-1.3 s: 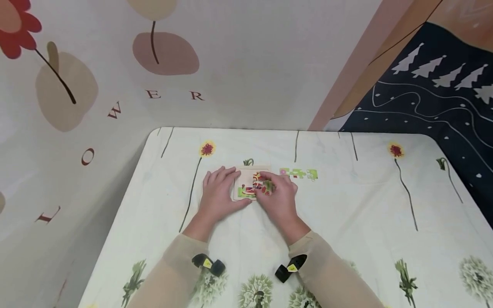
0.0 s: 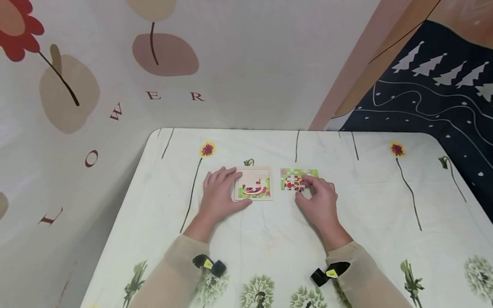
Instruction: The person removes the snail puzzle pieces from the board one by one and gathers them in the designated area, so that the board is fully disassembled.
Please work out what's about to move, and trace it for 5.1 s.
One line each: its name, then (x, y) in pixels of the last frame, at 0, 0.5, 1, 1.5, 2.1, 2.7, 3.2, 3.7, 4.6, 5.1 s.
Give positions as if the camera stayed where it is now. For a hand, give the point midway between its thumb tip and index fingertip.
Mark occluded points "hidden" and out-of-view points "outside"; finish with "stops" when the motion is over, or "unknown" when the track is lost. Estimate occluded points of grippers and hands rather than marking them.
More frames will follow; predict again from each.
right hand: (295, 186) (296, 186) (296, 185) (293, 183) (276, 179) (256, 181) (253, 182) (254, 184) (256, 183) (259, 183)

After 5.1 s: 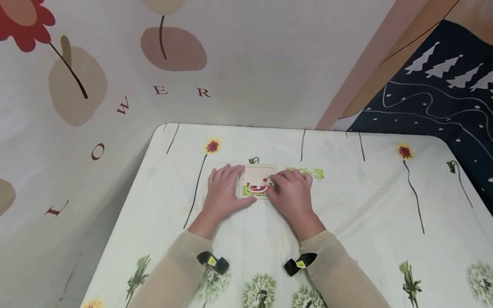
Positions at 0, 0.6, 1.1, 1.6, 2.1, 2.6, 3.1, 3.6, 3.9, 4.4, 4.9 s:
green and red side-edge puzzle piece: (271, 181) (282, 182) (314, 183) (320, 185) stops
right hand: (264, 181) (276, 183) (306, 184) (318, 187) (317, 188) (316, 187) (316, 186) (295, 186) (272, 189) (246, 188) (239, 187)

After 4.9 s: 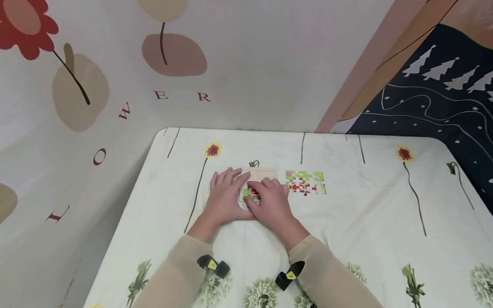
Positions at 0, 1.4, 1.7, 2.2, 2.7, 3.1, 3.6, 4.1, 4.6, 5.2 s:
green corner puzzle piece with snail tail: (247, 192) (246, 193) (248, 193) (253, 195) (267, 197) (286, 198) (290, 198) stops
right hand: (240, 191) (238, 192) (240, 192) (245, 195) (260, 198) (279, 199) (283, 202) (283, 204) (283, 203) (279, 197)

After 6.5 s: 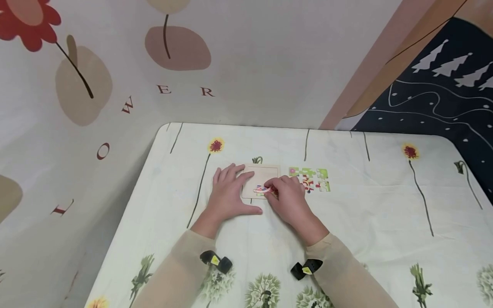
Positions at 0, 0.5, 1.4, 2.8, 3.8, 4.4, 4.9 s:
edge puzzle piece with purple and red snail body: (261, 190) (262, 190) (260, 191) (303, 189) (309, 196) stops
right hand: (258, 191) (259, 192) (255, 192) (300, 191) (307, 199) stops

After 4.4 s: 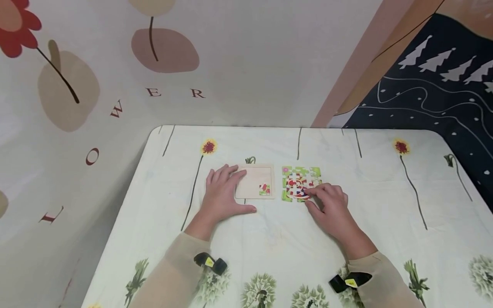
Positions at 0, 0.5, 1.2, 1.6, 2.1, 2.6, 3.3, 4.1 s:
green corner puzzle piece with red and pink spots: (265, 190) (265, 190) (265, 190) (264, 189) (265, 189) (269, 189) (288, 189) (319, 198)
right hand: (300, 198) (299, 198) (263, 196) (252, 190) (253, 191) (257, 190) (278, 193) (312, 202)

